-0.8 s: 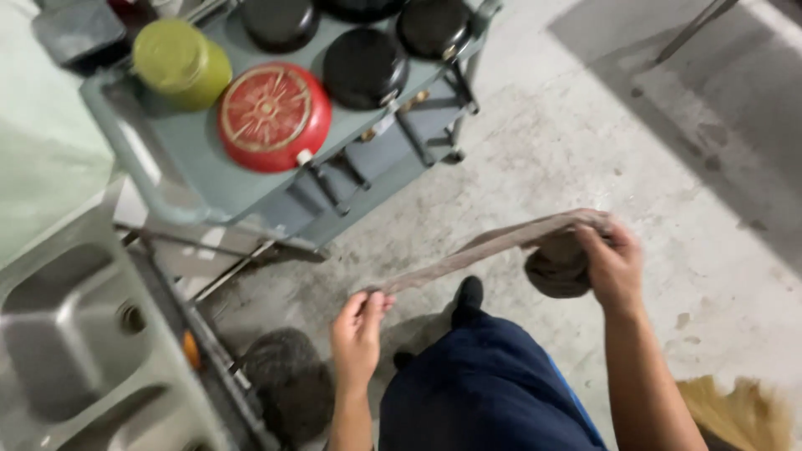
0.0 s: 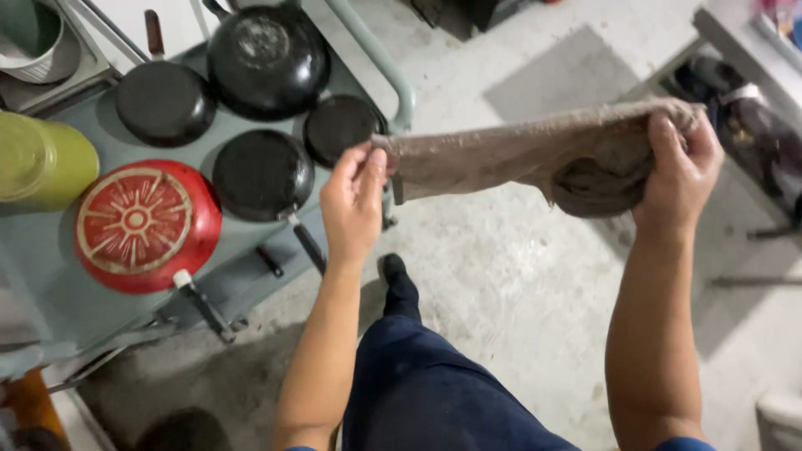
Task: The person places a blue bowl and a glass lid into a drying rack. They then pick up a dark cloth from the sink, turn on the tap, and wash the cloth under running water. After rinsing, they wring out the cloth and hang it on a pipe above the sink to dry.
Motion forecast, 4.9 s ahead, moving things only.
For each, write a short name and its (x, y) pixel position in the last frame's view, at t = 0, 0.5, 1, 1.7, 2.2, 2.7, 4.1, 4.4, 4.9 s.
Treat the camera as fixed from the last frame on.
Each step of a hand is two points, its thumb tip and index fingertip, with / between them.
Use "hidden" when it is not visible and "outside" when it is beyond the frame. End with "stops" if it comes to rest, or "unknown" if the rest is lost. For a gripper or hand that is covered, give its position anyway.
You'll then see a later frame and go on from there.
light pinkish-brown cloth: (520, 150) (485, 29) (374, 2) (352, 40) (343, 13) (343, 18) (351, 27) stops
dark grey cloth: (599, 183) (553, 24) outside (378, 4) outside outside (367, 267) (418, 419) (312, 440)
left hand: (378, 158)/(383, 146) (366, 66)/(365, 63) (335, 3)/(305, 10) (367, 39)/(355, 57) (358, 26)/(345, 33) (363, 53)/(362, 63) (428, 384)/(434, 382) outside outside
right hand: (661, 119)/(660, 111) outside outside outside outside outside (347, 154)/(342, 145) (333, 296)/(311, 304) (233, 358)/(212, 367)

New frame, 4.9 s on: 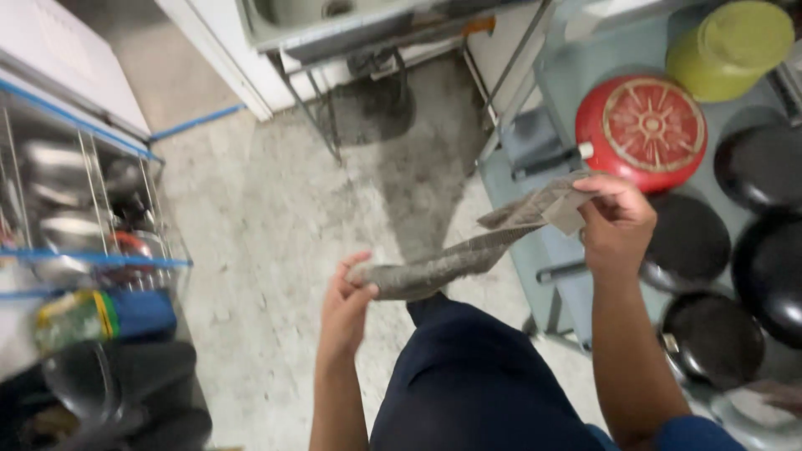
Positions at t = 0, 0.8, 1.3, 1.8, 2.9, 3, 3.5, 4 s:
dark grey cloth: (476, 248) outside outside outside outside outside outside outside
left hand: (376, 288)/(364, 259) (515, 35)/(513, 39) outside outside (565, 33)/(568, 25) (562, 36)/(569, 24) (563, 37)/(559, 27) (560, 31)/outside
right hand: (574, 203)/(581, 188) outside outside outside outside (627, 8)/(643, 21) (640, 2)/(601, 14) outside/(668, 2)

